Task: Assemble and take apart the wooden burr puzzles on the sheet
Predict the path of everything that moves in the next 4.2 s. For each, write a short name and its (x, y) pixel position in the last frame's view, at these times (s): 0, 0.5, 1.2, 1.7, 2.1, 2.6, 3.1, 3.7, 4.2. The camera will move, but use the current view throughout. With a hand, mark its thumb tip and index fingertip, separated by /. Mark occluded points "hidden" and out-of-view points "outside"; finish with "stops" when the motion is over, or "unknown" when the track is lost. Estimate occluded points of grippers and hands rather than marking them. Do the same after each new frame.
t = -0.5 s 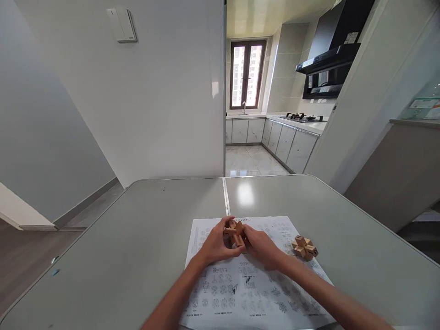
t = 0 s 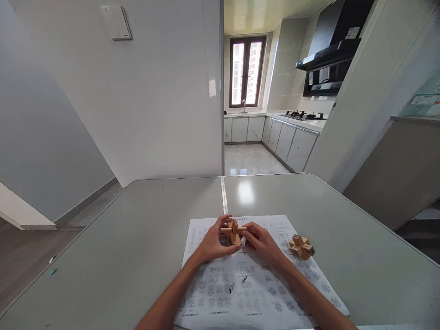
notched wooden puzzle piece: hidden hidden hidden (216, 212) (215, 220) (216, 223) (215, 222) (213, 218) (213, 218)
left hand: (240, 248)/(235, 217) (243, 253)/(238, 222) (244, 257)/(237, 221) (222, 218)/(211, 202) (222, 227)/(213, 211) (220, 229)/(214, 215) (220, 224)/(213, 213) (235, 237)/(234, 221) (238, 240)/(234, 234)

